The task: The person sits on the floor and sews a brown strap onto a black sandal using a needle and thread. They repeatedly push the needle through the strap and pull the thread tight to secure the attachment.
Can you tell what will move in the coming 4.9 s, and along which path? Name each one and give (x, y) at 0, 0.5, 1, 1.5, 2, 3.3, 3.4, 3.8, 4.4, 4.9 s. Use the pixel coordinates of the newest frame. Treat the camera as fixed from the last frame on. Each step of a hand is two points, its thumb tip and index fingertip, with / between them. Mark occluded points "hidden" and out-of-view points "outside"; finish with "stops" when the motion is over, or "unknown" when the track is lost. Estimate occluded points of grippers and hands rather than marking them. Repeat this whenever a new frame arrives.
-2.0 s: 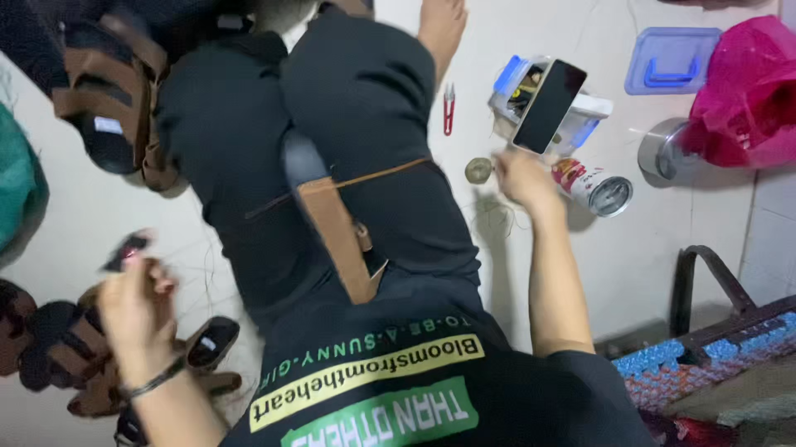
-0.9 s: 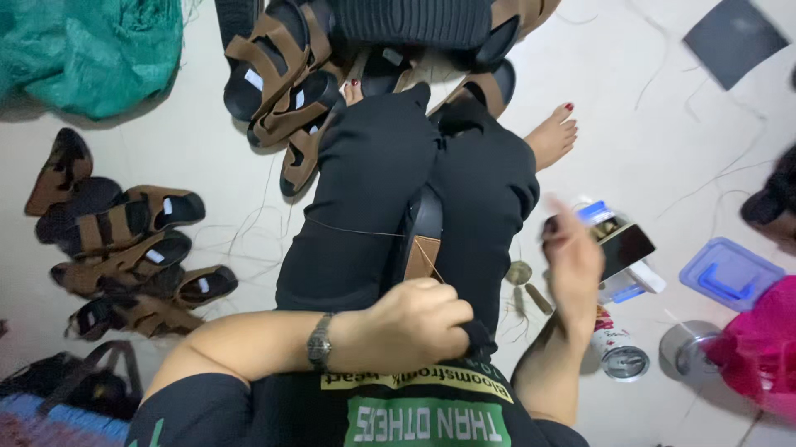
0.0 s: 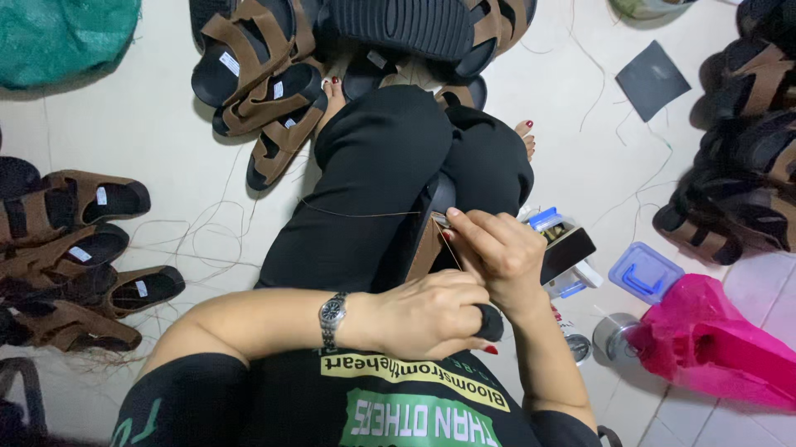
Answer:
black sandal with brown strap: (428, 232) (428, 232) (428, 232) (428, 232) (428, 232) (379, 175) (390, 183) (419, 162) (441, 140) (449, 153)
red thread snips: (444, 221) (443, 226) (445, 223) (448, 226) hidden (506, 204) (506, 204) (506, 204) hidden hidden
wooden-handled sewing awl: (505, 295) (505, 295) (505, 295) (505, 295) (505, 295) hidden hidden hidden (450, 216) (446, 269)
brown sewing thread: (451, 251) (448, 255) (445, 261) (380, 220) hidden hidden hidden hidden hidden hidden
left hand: (489, 345)/(461, 329) (484, 348)/(458, 337) (469, 355)/(450, 346) (316, 182)/(285, 135) (402, 217)/(402, 223) (340, 290)/(347, 225) (376, 289)/(353, 247) (392, 248)/(370, 214) (426, 239)/(402, 177) (400, 274)/(380, 248)
right hand: (454, 228)/(450, 216) (453, 228)/(448, 216) (453, 228)/(451, 218) (457, 229)/(468, 228) (450, 209)/(453, 216) (484, 286)/(485, 278) (481, 290)/(483, 282) (530, 257)/(531, 241) (419, 198)/(444, 158) (456, 283)/(433, 256)

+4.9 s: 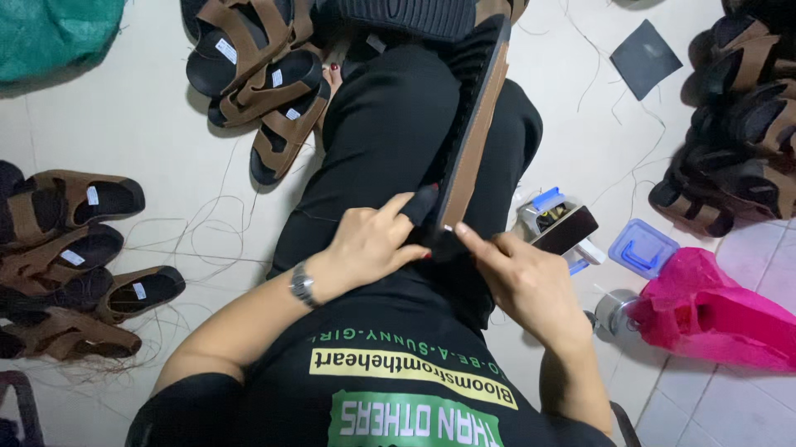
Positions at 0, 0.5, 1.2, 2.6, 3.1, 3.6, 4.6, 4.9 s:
black sandal with brown strap: (473, 130) (477, 134) (480, 130) (480, 132) (480, 132) (487, 140) (483, 137) (481, 147)
wooden-handled sewing awl: (485, 242) (485, 243) hidden (488, 254) hidden hidden (720, 343) (713, 342)
brown sewing thread: hidden hidden hidden (408, 262) (419, 249) (429, 239) (479, 233) (397, 216)
left hand: (426, 254)/(404, 229) (418, 254)/(404, 222) (427, 244)/(409, 220) (395, 294)/(385, 284) (411, 271)/(413, 259) (407, 253)/(410, 240) (439, 251)/(425, 180) (341, 183)/(307, 203)
right hand: (485, 260)/(461, 233) (485, 248)/(455, 234) (460, 242)/(444, 231) (397, 281)/(385, 278) (445, 266)/(448, 237) (487, 268)/(470, 251) (772, 334)/(770, 350) (780, 320)/(777, 331)

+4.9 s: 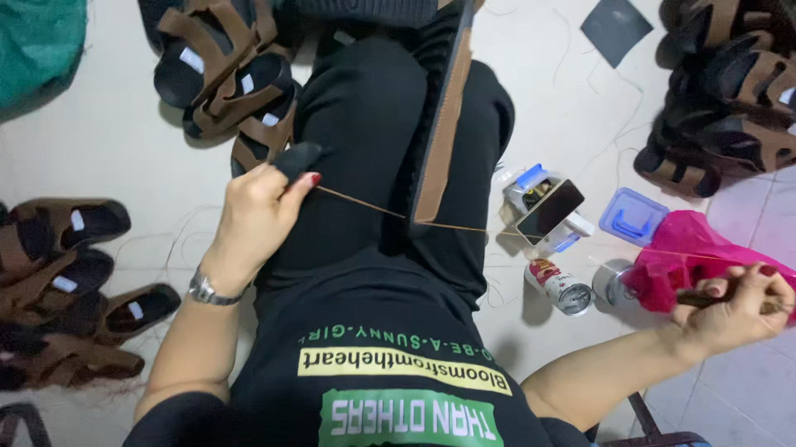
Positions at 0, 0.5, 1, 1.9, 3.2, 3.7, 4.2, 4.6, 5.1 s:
wooden-handled sewing awl: (704, 297) (697, 248) (468, 224) hidden (487, 264) (487, 258) (736, 285) (458, 259) (476, 244)
brown sewing thread: (373, 206) (380, 220) (400, 220) hidden (451, 228) (446, 234) (365, 201) (397, 222) (403, 227)
left hand: (310, 178)/(277, 202) (369, 236)/(348, 154) (417, 248)/(384, 199) (405, 235)/(392, 190) (410, 235)/(381, 219) (424, 245)/(398, 205) (240, 165)/(201, 135) (381, 250)/(368, 258) (391, 248)/(358, 266)
right hand: (767, 266)/(765, 278) (683, 237)/(719, 220) (464, 233)/(437, 210) (436, 219)/(422, 206) (489, 286)/(486, 239) (481, 257)/(463, 252) (706, 247)/(737, 227) (433, 247)/(430, 245) (441, 222)/(439, 225)

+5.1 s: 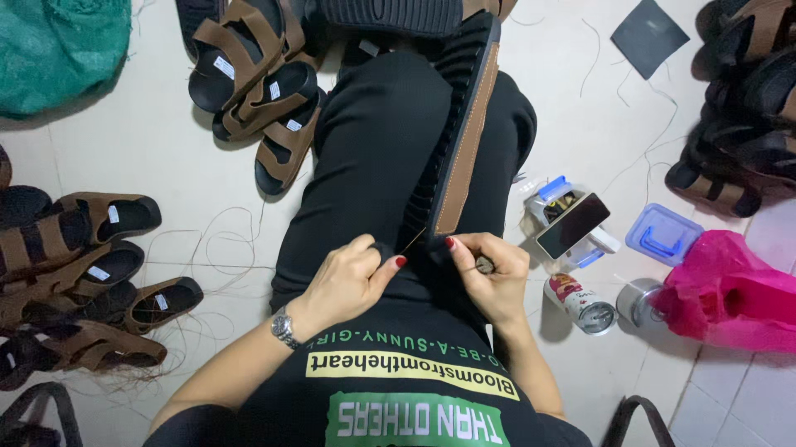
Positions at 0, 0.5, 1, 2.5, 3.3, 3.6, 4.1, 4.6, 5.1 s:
wooden-handled sewing awl: (484, 263) (478, 259) (485, 239) hidden hidden (499, 267) (476, 247) (486, 253) (491, 231)
brown sewing thread: (413, 241) (407, 252) (405, 235) (411, 230) (465, 244) (444, 245) (438, 231) (415, 236) (416, 248)
left hand: (400, 262)/(367, 277) (378, 288)/(356, 300) (408, 267)/(380, 214) (387, 243)/(389, 215) (422, 255)/(389, 232) (429, 278)/(407, 209) (396, 223)/(381, 223) (400, 263)/(380, 263) (400, 281)/(368, 294)
right hand: (450, 239)/(448, 242) (448, 238)/(447, 240) (478, 249)/(452, 222) (472, 233)/(480, 234) (529, 302)/(500, 250) (462, 267)/(464, 260) (488, 250)/(485, 237) (461, 256)/(465, 228) (523, 175)/(521, 184)

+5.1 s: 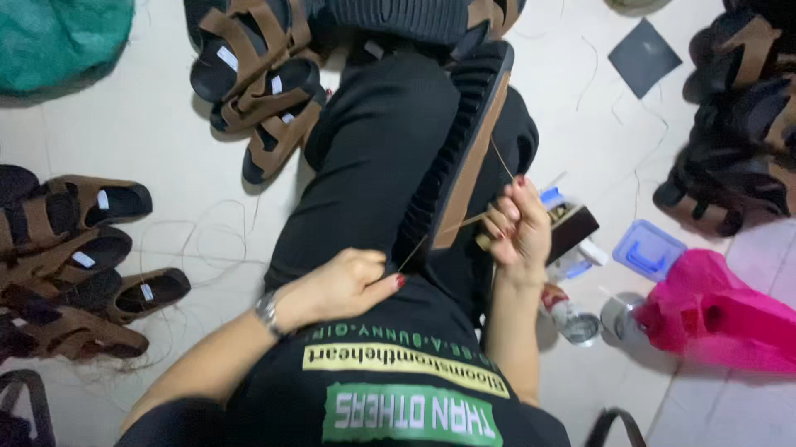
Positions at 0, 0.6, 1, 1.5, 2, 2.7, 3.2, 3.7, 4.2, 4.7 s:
wooden-handled sewing awl: (489, 237) (481, 242) (468, 240) (453, 239) (470, 246) (498, 258) (494, 262) (500, 263) (481, 249) hidden
brown sewing thread: (415, 250) (407, 232) (407, 232) (407, 232) (422, 232) (456, 237) (454, 247) (467, 235) (412, 226) (401, 202)
left hand: (399, 281)/(366, 293) (413, 269)/(384, 219) (418, 265)/(400, 211) (416, 257)/(389, 221) (422, 247)/(419, 224) (425, 254)/(396, 229) (428, 253)/(403, 224) (431, 254)/(413, 214) (418, 240)/(398, 233) (232, 142)/(222, 151)
right hand: (522, 183)/(520, 193) (478, 257)/(452, 230) (481, 268)/(449, 227) (450, 249)/(452, 240) (458, 241)/(458, 234) (471, 253)/(470, 255) (462, 260)/(466, 262) (466, 271)/(477, 275) (481, 244)/(467, 209) (714, 265)/(734, 249)

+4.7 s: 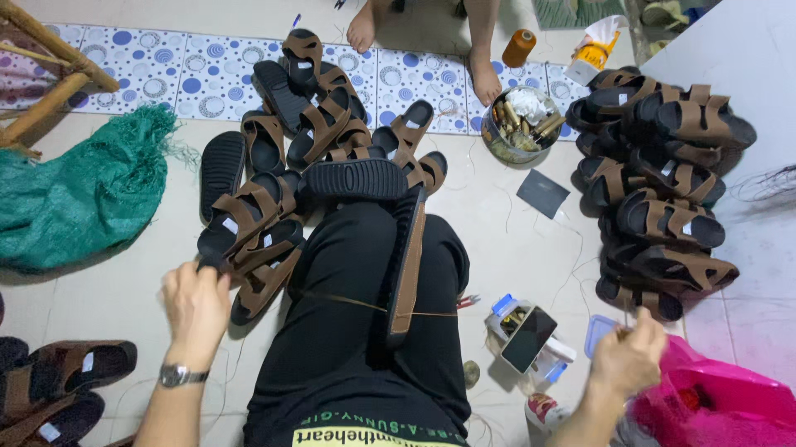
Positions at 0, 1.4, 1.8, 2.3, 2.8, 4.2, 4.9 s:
black sandal with brown strap: (404, 264) (408, 263) (396, 275) (390, 298) (395, 315) (410, 322) (405, 327)
wooden-handled sewing awl: hidden hidden hidden hidden (534, 350) hidden (404, 372)
brown sewing thread: (367, 305) (379, 335) (451, 302) (451, 302) (335, 359) (370, 378) (367, 374)
left hand: (236, 276)/(227, 284) (377, 361)/(351, 346) (386, 388)/(373, 325) (380, 405)/(357, 390) (200, 317)/(161, 335) (379, 407)/(363, 350) (363, 379)/(344, 380)
right hand: (622, 324)/(626, 308) (398, 298)/(428, 260) (378, 332)/(414, 278) (369, 350)/(403, 299) (523, 357)/(523, 334) (411, 379)/(389, 356) (405, 379)/(407, 375)

